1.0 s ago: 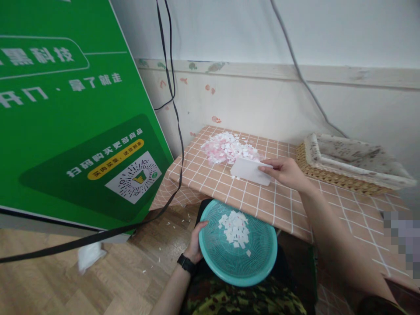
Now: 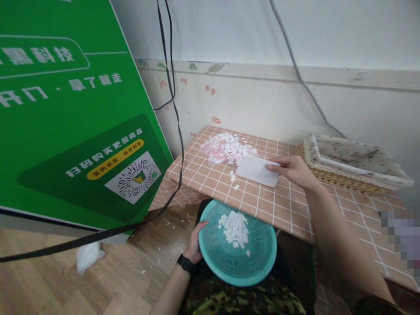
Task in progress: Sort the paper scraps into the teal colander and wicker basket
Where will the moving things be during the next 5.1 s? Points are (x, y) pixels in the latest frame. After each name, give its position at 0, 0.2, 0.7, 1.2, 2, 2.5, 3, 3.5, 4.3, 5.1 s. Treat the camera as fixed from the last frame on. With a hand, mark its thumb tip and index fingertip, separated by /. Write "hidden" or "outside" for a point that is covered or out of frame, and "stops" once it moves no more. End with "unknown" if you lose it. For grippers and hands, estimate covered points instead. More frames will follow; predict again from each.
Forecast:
white scraper card: (258, 171) (257, 174) (254, 171) (255, 169) (254, 169) (255, 173) (252, 176) (256, 176) (256, 178) (250, 180)
teal colander: (238, 242) (237, 242) (237, 242) (238, 242) (237, 242) (238, 242) (237, 242) (236, 248) (225, 246) (225, 245)
left hand: (207, 222)/(213, 224) (207, 222)/(212, 224) (207, 222)/(213, 224) (207, 222)/(211, 224) (207, 222)/(211, 224) (207, 222)/(212, 224) (208, 223)/(212, 224) (206, 222)/(210, 225) (192, 215)/(195, 217) (193, 215)/(196, 217)
right hand: (268, 168)/(264, 165) (267, 170)/(262, 167) (265, 168)/(260, 165) (267, 167)/(261, 165) (266, 166)/(261, 165) (266, 169)/(261, 167) (263, 172)/(258, 169) (268, 172)/(262, 169) (266, 173)/(261, 170) (262, 177)/(255, 172)

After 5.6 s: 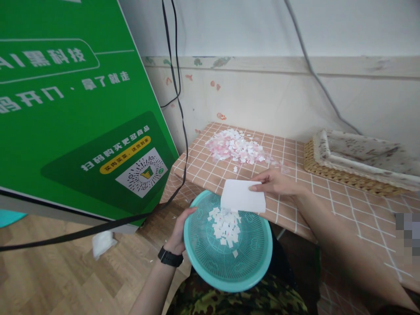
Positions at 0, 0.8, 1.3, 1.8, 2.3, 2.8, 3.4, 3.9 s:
white scraper card: (243, 196) (254, 171) (253, 173) (241, 185) (259, 174) (249, 170) (258, 176) (258, 177)
right hand: (255, 188)/(248, 187) (267, 167)/(262, 161) (263, 172)/(258, 166) (251, 204)/(240, 194) (272, 179)/(267, 172) (263, 170)/(257, 167) (272, 176)/(266, 173) (272, 176)/(267, 173)

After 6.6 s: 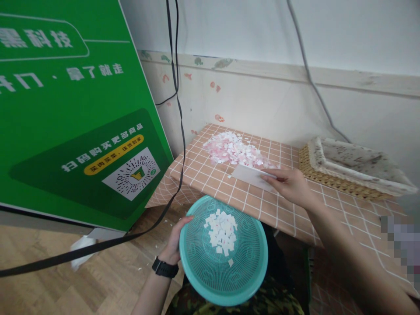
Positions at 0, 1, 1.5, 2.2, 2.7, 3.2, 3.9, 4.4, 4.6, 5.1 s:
white scraper card: (253, 177) (246, 167) (239, 172) (240, 171) (241, 165) (245, 161) (244, 162) (250, 162) (250, 164) (242, 168)
right hand: (266, 176)/(260, 173) (257, 167)/(252, 162) (252, 174)/(245, 169) (252, 173)/(246, 169) (253, 170)/(248, 166) (257, 161)/(251, 158) (253, 159)/(248, 158) (261, 159)/(255, 157) (261, 161)/(254, 159) (254, 169)/(250, 164)

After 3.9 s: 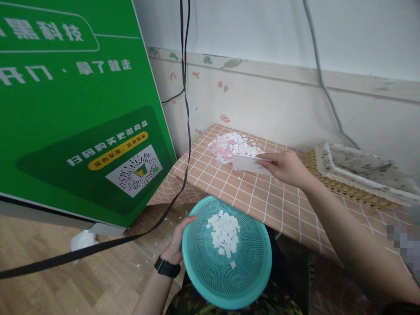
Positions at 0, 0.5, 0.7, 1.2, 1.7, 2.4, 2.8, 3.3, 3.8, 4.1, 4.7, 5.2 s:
white scraper card: (251, 164) (257, 165) (257, 167) (248, 170) (246, 178) (234, 209) (262, 173) (261, 166) (260, 165) (257, 168) (259, 165) (255, 172)
teal colander: (227, 252) (226, 251) (226, 251) (222, 249) (217, 243) (220, 239) (220, 238) (234, 247) (242, 255) (239, 253) (238, 247) (238, 246)
left hand: (196, 218)/(200, 221) (196, 218)/(200, 221) (196, 218)/(199, 221) (193, 218)/(196, 219) (190, 215)/(192, 218) (190, 213)/(194, 213) (192, 214)/(196, 215) (205, 219)/(210, 222) (213, 225)/(217, 228) (209, 225)/(212, 227) stops
right hand: (261, 162)/(255, 160) (268, 162)/(262, 160) (268, 164)/(261, 161) (261, 171)/(256, 166) (261, 184)/(254, 178) (255, 221)/(244, 208) (278, 181)/(274, 174) (276, 170)/(268, 166) (273, 167)/(267, 162) (269, 169)/(262, 164) (270, 168)/(264, 162) (267, 175)/(259, 171)

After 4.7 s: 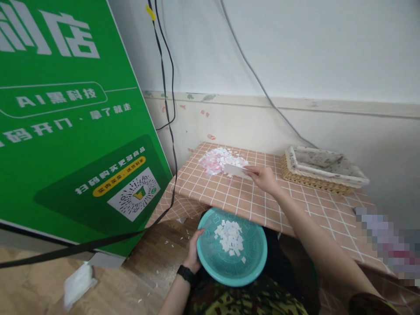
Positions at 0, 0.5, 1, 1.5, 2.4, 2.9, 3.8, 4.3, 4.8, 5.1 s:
white scraper card: (238, 171) (236, 177) (229, 185) (244, 184) (267, 170) (250, 174) (252, 175) (251, 170) (252, 170) (245, 176)
right hand: (247, 172)/(242, 168) (245, 178)/(239, 176) (243, 195)/(234, 186) (259, 199)/(249, 188) (279, 172)/(275, 168) (260, 175)/(256, 171) (263, 175)/(259, 172) (262, 171)/(257, 168) (262, 168)/(257, 167) (256, 173)/(250, 171)

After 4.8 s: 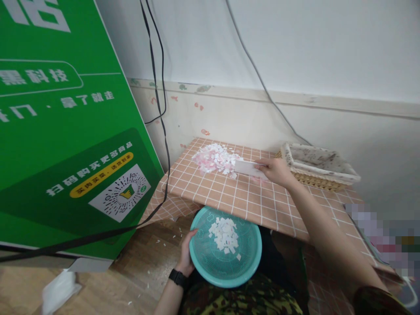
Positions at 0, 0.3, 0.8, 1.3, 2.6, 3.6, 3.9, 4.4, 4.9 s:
white scraper card: (249, 168) (242, 174) (250, 169) (255, 176) (253, 185) (246, 175) (253, 173) (254, 172) (256, 176)
right hand: (259, 166)/(254, 164) (253, 171)/(247, 169) (259, 168)/(254, 167) (263, 173)/(259, 172) (262, 180)/(258, 177) (255, 170)/(249, 168) (261, 170)/(256, 167) (263, 169)/(259, 167) (265, 174)/(260, 172)

